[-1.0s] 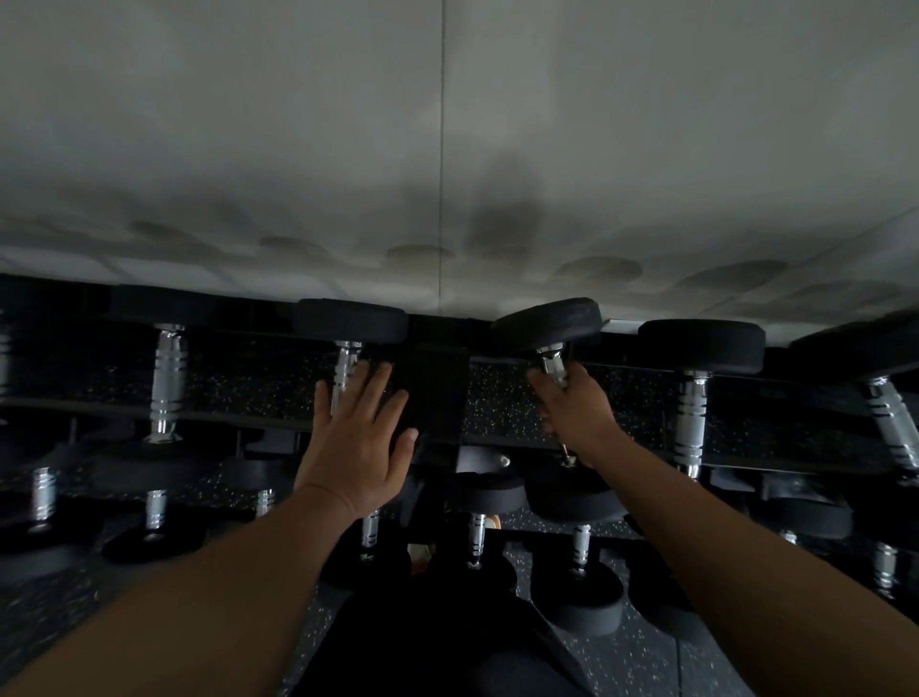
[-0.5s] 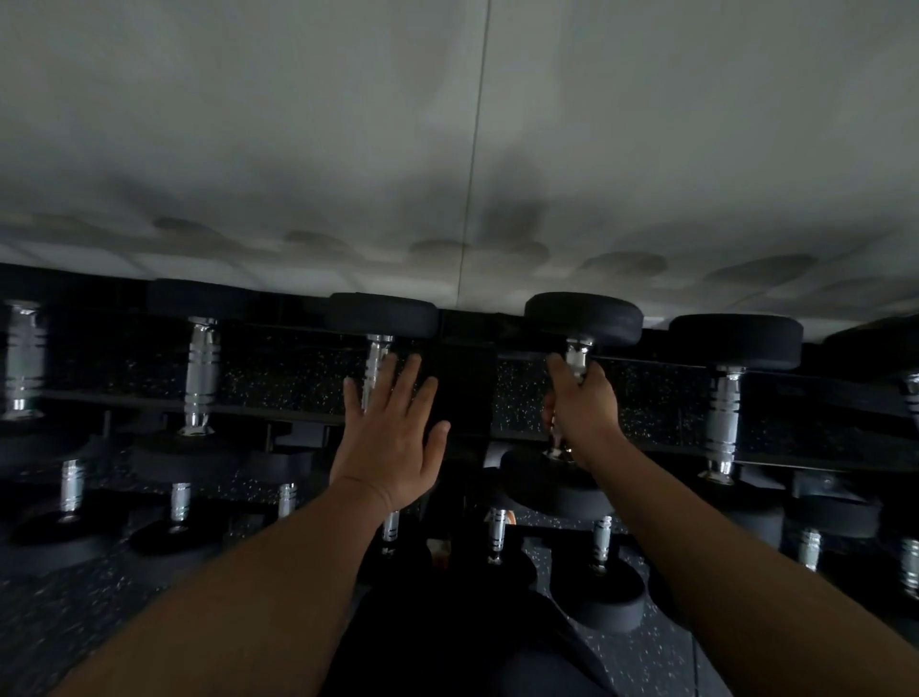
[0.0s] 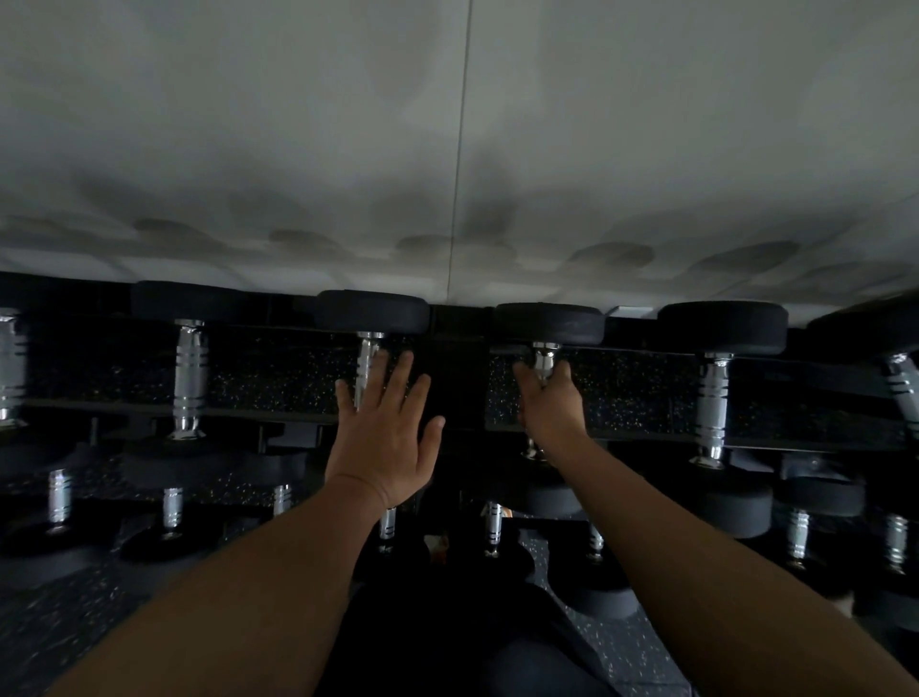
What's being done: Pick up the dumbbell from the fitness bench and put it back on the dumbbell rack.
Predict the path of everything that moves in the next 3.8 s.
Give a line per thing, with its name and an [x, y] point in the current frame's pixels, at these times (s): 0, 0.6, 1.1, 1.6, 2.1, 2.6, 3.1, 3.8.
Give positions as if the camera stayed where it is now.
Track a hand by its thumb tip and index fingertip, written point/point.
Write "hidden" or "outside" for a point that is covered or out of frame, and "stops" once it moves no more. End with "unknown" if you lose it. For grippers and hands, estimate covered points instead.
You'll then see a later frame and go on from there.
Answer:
black dumbbell with chrome handle: [906, 398] [906, 398] [906, 398] [906, 398] [898, 405] [898, 402] [880, 415] [857, 421]
left hand: [436, 416]/[420, 379] [440, 416]/[423, 372] [513, 428]/[485, 385] [795, 454]/[749, 397] [797, 456]/[751, 408] stops
right hand: [520, 362]/[535, 374] [532, 412]/[559, 388] [660, 469]/[680, 430] [887, 424]/[917, 386] [874, 378]/[879, 375] [867, 372]/[877, 380] [864, 375]/[862, 387] [844, 382]/[851, 392]

